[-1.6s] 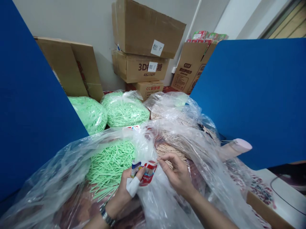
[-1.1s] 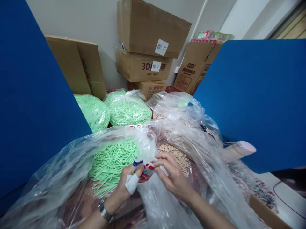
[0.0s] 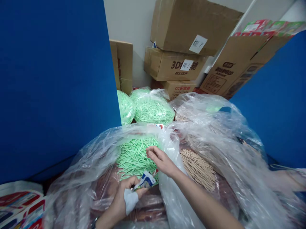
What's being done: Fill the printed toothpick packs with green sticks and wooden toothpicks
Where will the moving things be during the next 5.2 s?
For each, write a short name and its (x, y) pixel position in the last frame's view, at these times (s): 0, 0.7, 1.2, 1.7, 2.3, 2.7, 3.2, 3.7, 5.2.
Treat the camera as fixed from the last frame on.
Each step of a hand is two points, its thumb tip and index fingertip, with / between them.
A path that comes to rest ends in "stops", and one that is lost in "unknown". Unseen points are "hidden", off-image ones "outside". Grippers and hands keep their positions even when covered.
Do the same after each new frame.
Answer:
printed toothpick pack: (145, 181) (152, 187) (156, 188) (150, 182) (146, 176) (145, 170) (146, 166) (146, 165) (137, 169)
bunch of green sticks: hidden hidden hidden hidden (158, 150) (167, 143) (163, 149) (162, 157) hidden
left hand: (144, 188)/(135, 193) (153, 194)/(143, 197) (157, 194)/(147, 198) (152, 188)/(142, 193) (146, 181)/(138, 186) (145, 176)/(140, 184) (146, 173)/(145, 178) (147, 171)/(145, 177) (139, 173)/(136, 174)
right hand: (152, 153)/(148, 151) (164, 150)/(159, 149) (160, 149)/(157, 148) (156, 148)/(154, 148) (156, 142)/(154, 146) (168, 138)/(163, 138) (163, 148)/(157, 148) (161, 155)/(152, 152) (151, 165)/(147, 166)

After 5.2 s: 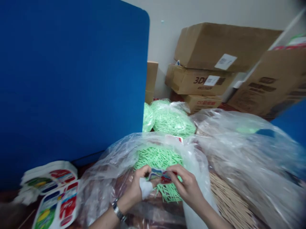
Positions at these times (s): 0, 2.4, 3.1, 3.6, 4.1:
printed toothpick pack: (158, 175) (108, 162) stops
stack of printed toothpick packs: (56, 207) (51, 217) (124, 197) (151, 182) (142, 182)
left hand: (158, 179)/(155, 179) (62, 213)/(53, 217) (116, 204)/(109, 189) (152, 188)/(151, 183) (132, 177)/(132, 171)
right hand: (171, 174)/(168, 174) (149, 202)/(140, 201) (140, 197)/(136, 173) (154, 195)/(162, 172) (158, 211)/(158, 184)

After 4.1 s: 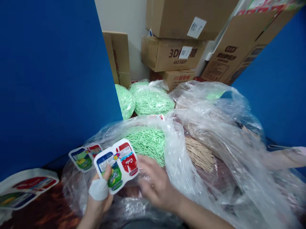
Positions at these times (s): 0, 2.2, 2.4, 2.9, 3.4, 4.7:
stack of printed toothpick packs: (117, 165) (150, 186) (150, 188) (150, 187) (151, 186) (149, 183)
left hand: (113, 164)/(115, 158) (144, 188)/(141, 185) (144, 185)/(141, 185) (144, 188)/(140, 186) (169, 184)/(167, 178) (183, 200)/(175, 181)
right hand: (140, 183)/(136, 161) (167, 158)/(169, 143) (176, 154)/(169, 148) (171, 156)/(169, 148) unknown

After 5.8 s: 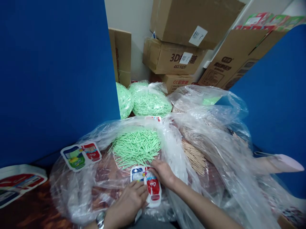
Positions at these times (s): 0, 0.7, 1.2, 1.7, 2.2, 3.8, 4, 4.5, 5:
printed toothpick pack: (145, 184) (148, 167) (152, 165) (149, 164) (153, 166) (154, 163) stops
left hand: (148, 200)/(151, 196) (156, 173)/(152, 160) (159, 173)/(152, 177) (157, 170)/(152, 174) (161, 174)/(154, 178) (164, 171)/(159, 172) stops
right hand: (151, 169)/(152, 170) (155, 160)/(153, 164) (159, 160)/(163, 168) (203, 157)/(201, 158) (203, 159)/(200, 159) (193, 150)/(190, 150) (204, 155)/(198, 153) (205, 168)/(199, 168) (204, 164)/(202, 163)

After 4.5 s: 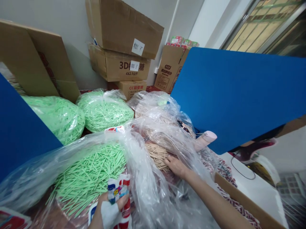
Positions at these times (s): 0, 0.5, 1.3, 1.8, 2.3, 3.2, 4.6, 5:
printed toothpick pack: (118, 190) (117, 190) (124, 184) (120, 182) (115, 185) (115, 186) (102, 206) (101, 206)
bunch of wooden toothpicks: hidden (167, 160) (147, 154) (133, 161) (124, 170) (125, 171) hidden hidden
left hand: (128, 195)/(125, 199) (128, 195)/(124, 199) (129, 189)/(125, 193) (124, 186)/(122, 195) (118, 186)/(118, 189) (118, 187)/(117, 190) (109, 210)/(101, 222) (106, 212)/(94, 226)
right hand: (170, 164)/(166, 165) (167, 162)/(166, 162) (145, 155)/(141, 154) (130, 165)/(127, 164) (125, 167)/(122, 154) (124, 169)/(127, 146) (102, 209)/(108, 203) (104, 202)/(111, 204)

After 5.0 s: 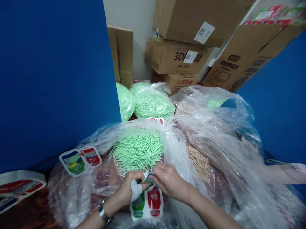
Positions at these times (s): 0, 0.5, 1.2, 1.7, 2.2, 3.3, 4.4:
printed toothpick pack: (147, 177) (154, 185) (158, 183) (153, 180) (148, 174) (145, 167) (142, 161)
bunch of green sticks: hidden hidden hidden hidden (156, 148) (162, 134) (161, 145)
left hand: (150, 184)/(141, 188) (152, 194)/(143, 191) (155, 193)/(146, 191) (152, 189)/(143, 189) (146, 182)/(137, 184) (142, 173)/(133, 179) (141, 167)/(140, 174)
right hand: (152, 175)/(155, 181) (163, 147)/(159, 145) (157, 148)/(156, 149) (156, 146)/(151, 141) (154, 142)/(152, 142) (158, 132)/(158, 134) (156, 145)/(151, 146)

